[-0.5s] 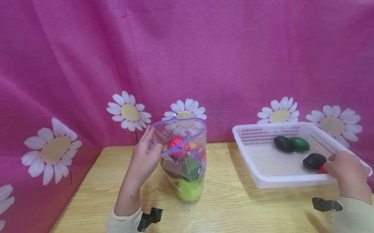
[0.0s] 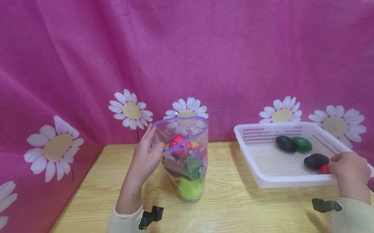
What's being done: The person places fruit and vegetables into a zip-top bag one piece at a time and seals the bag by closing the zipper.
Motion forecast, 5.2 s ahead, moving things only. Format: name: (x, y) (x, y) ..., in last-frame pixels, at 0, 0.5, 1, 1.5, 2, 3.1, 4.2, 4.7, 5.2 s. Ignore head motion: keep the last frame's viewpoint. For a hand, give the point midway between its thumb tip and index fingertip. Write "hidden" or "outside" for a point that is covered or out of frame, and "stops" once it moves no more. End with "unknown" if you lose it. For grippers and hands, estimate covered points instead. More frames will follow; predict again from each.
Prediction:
shiny round red fruit: (325, 170) (308, 169) (279, 169) (278, 169) (277, 168) (276, 146) (204, 122) (185, 131) (170, 163)
right hand: (331, 161) (305, 159) (272, 161) (269, 166) (268, 164) (269, 142) (208, 123) (185, 128) (189, 132)

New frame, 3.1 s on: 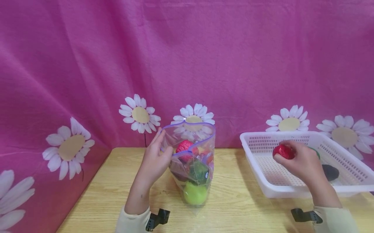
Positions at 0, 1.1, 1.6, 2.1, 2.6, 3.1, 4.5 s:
shiny round red fruit: (283, 153) (215, 127) (196, 135) (182, 166) stops
right hand: (276, 149) (216, 128) (193, 133) (197, 136) (204, 135) (207, 143) (207, 131)

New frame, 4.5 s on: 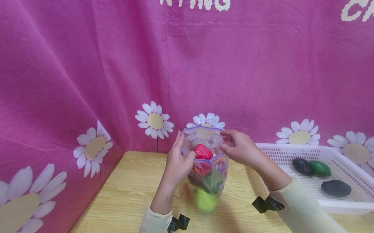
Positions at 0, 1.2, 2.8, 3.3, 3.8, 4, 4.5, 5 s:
black avocado: (303, 167) (303, 167) (303, 167) (300, 167) (298, 167) (293, 167) (291, 166) (285, 150)
right hand: (221, 138) (212, 145) (296, 135) unknown

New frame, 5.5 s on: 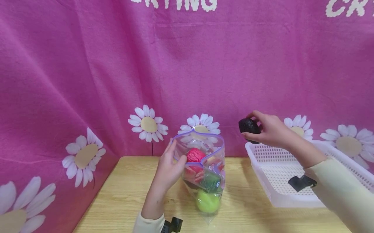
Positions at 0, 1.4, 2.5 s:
black avocado: (250, 130) (209, 141) (209, 156)
right hand: (244, 128) (207, 143) (211, 144)

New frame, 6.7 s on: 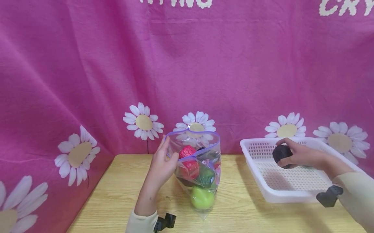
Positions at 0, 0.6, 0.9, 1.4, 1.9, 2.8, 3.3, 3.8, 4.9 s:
shiny round red fruit: (189, 170) (189, 170) (189, 170) (189, 170) (189, 170) (189, 170) (189, 170) (191, 172) (197, 173)
black avocado: (283, 156) (232, 134) (208, 128) (192, 138) (182, 152) (184, 155) (184, 155) (186, 144) (191, 154)
right hand: (275, 154) (227, 135) (204, 127) (189, 138) (188, 139) (217, 146) (223, 149) (214, 148) (217, 146)

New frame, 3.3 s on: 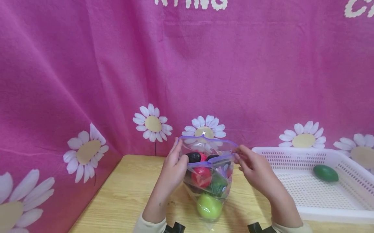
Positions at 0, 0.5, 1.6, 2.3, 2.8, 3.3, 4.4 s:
black avocado: (193, 159) (195, 147) (200, 159) stops
left hand: (187, 145) (192, 144) (190, 145) (192, 146) (194, 149) stops
right hand: (233, 155) (224, 153) (228, 152) (230, 148) (228, 154) (231, 147) (217, 158)

